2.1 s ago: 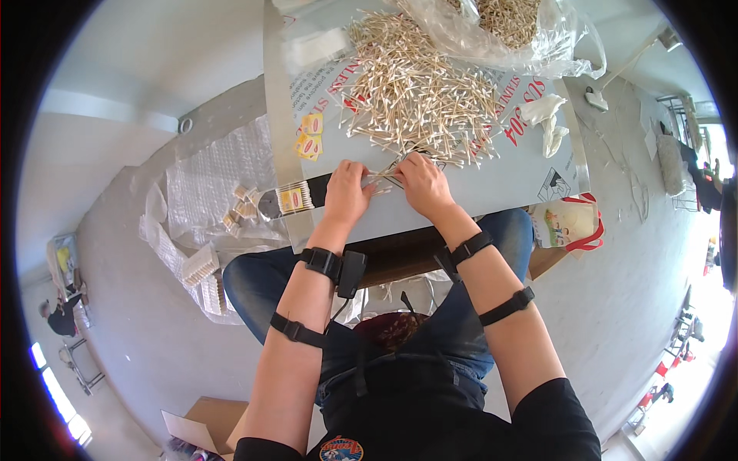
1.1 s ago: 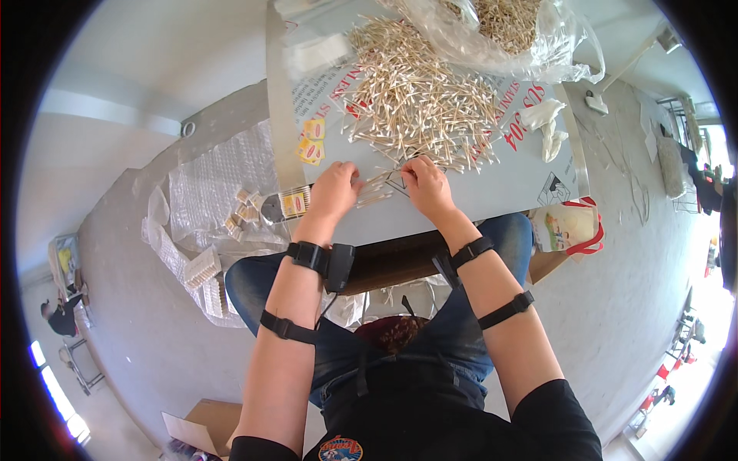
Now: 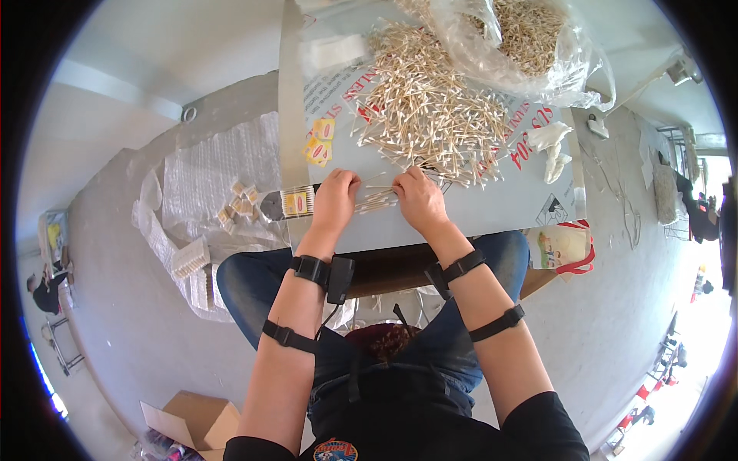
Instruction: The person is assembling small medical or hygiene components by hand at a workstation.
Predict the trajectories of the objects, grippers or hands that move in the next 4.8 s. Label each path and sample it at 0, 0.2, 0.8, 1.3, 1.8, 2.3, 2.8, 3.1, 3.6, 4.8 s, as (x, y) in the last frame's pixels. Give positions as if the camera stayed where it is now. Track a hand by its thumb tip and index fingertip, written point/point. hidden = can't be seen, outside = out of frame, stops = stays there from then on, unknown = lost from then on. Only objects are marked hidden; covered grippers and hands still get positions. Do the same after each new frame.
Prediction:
single wooden cotton swab: hidden hidden (389, 214) (391, 217) (392, 221) (390, 257) (390, 243) (390, 213) (383, 201) hidden
left hand: (358, 184)/(358, 183) (360, 183)/(358, 182) (358, 192)/(350, 176) (385, 225)/(379, 221) (377, 235)/(371, 227) (384, 267)/(378, 259) (353, 257)/(353, 250) (345, 238)/(343, 225) (369, 201)/(353, 173) unknown
right hand: (399, 187)/(399, 186) (398, 184)/(396, 183) (401, 191)/(394, 186) (410, 195)/(401, 189) (412, 219)/(409, 216) (412, 259)/(412, 256) (408, 252)/(410, 247) (405, 217)/(406, 216) (393, 202)/(399, 192) (386, 206)/(390, 176)

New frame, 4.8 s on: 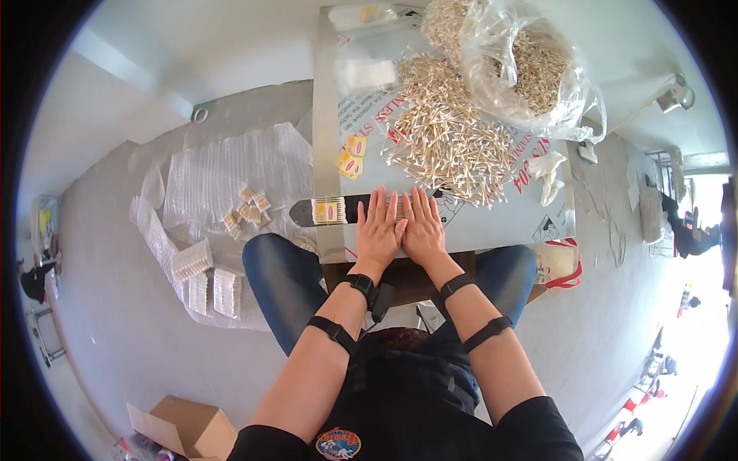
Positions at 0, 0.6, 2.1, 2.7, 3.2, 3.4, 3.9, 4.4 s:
single wooden cotton swab: hidden hidden hidden (408, 180) (389, 191) (390, 193) hidden hidden
right hand: (402, 221)/(406, 194) (399, 221)/(403, 194) (416, 199)/(413, 193) (417, 183)/(412, 177) (398, 191)/(395, 190) (403, 195)/(396, 188) (407, 215)/(408, 191) (395, 223)/(398, 196)

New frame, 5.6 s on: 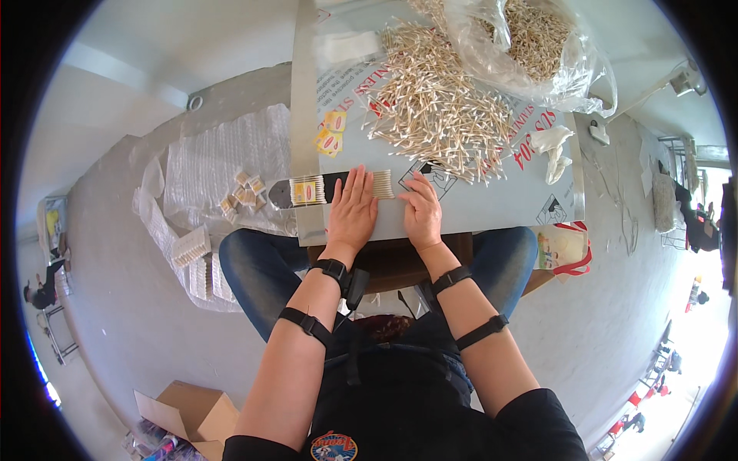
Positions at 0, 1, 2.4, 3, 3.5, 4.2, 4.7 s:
small bunch of cotton swabs: (379, 184) (379, 185) (379, 185) (374, 185) (348, 188) stops
right hand: (408, 200)/(400, 193) (405, 201)/(395, 192) (397, 196)/(391, 179) (380, 199)/(383, 169) (362, 200)/(362, 171) unknown

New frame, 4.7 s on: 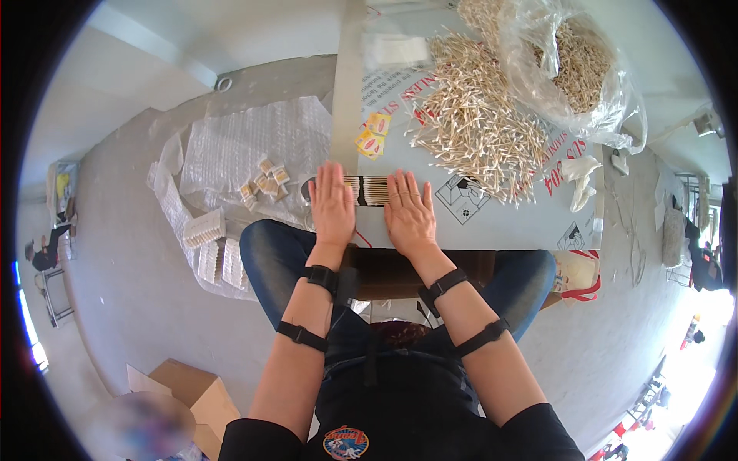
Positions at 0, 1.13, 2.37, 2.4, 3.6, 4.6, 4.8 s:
small bunch of cotton swabs: (376, 191) (375, 191) (353, 191) (353, 191) (339, 192) stops
left hand: (350, 189)/(338, 164) (362, 195)/(357, 169) (345, 190)/(339, 166) (345, 190)/(339, 166) (297, 180)/(313, 161) (294, 180)/(310, 161) (303, 180)/(317, 163)
right hand: (387, 205)/(392, 175) (385, 205)/(391, 175) (361, 204)/(364, 175) (361, 204)/(364, 175) (359, 199)/(356, 174) (354, 223)/(353, 216) (363, 223)/(365, 221)

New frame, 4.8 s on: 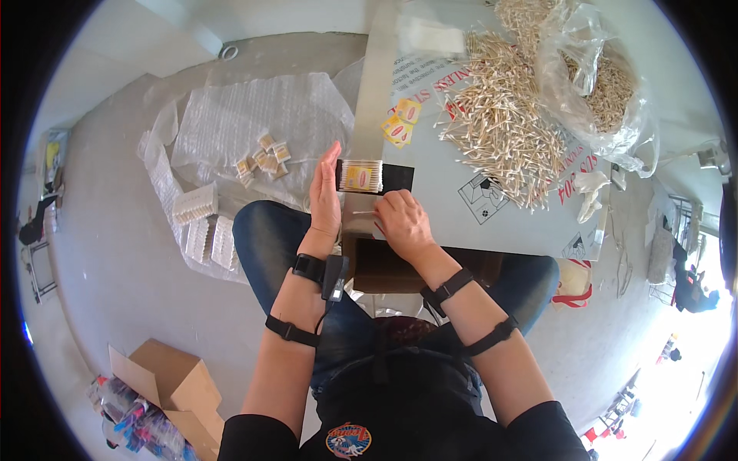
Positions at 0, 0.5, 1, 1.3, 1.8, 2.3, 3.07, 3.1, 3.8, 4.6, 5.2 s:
single wooden cotton swab: (366, 212) (374, 194) (370, 193) (367, 192) hidden hidden hidden hidden hidden hidden hidden
left hand: (322, 162)/(336, 144) (324, 162)/(339, 145) (322, 163)/(340, 147) (323, 164)/(341, 147) (322, 164)/(340, 146) (313, 164)/(329, 146) (340, 173)/(342, 160) (342, 174)/(344, 163) (344, 176)/(344, 168) (337, 173)/(339, 163) (333, 166)/(342, 155)
right hand: (380, 213)/(382, 211) (392, 196)/(395, 195) (391, 197)/(390, 193) (385, 198)/(383, 191) (380, 202)/(379, 192) (383, 177)/(388, 164) (376, 185)/(380, 180) (376, 185)/(380, 181) (374, 178)/(378, 179) (380, 175)/(391, 162) (374, 172)/(385, 163)

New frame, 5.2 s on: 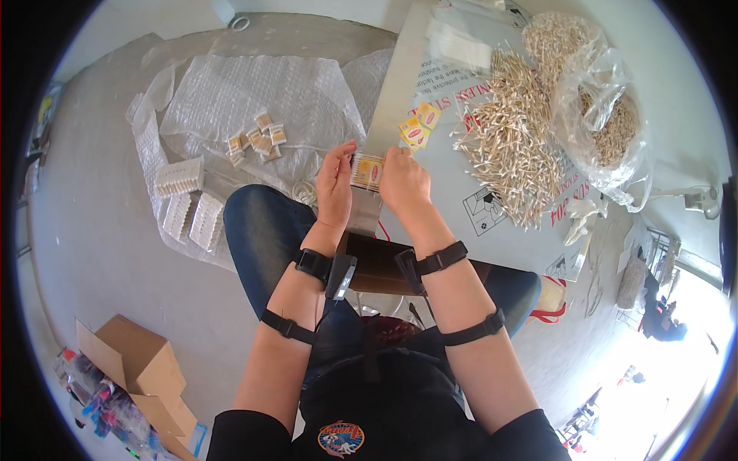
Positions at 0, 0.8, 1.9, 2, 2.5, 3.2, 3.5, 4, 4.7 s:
left hand: (343, 157)/(353, 147) (318, 147)/(346, 133) (420, 203)/(428, 178) (420, 202)/(426, 178) (419, 196)/(426, 175) (419, 208)/(420, 205) (416, 212)/(420, 208) (416, 206)/(419, 201) (427, 207)/(427, 204)
right hand: (381, 169)/(394, 162) (365, 177)/(386, 147) (471, 201)/(491, 178) (458, 195)/(476, 171) (458, 202)/(472, 185) (453, 207)/(455, 207) (457, 202)/(462, 199) (464, 207)/(465, 208) (441, 220)/(445, 211)

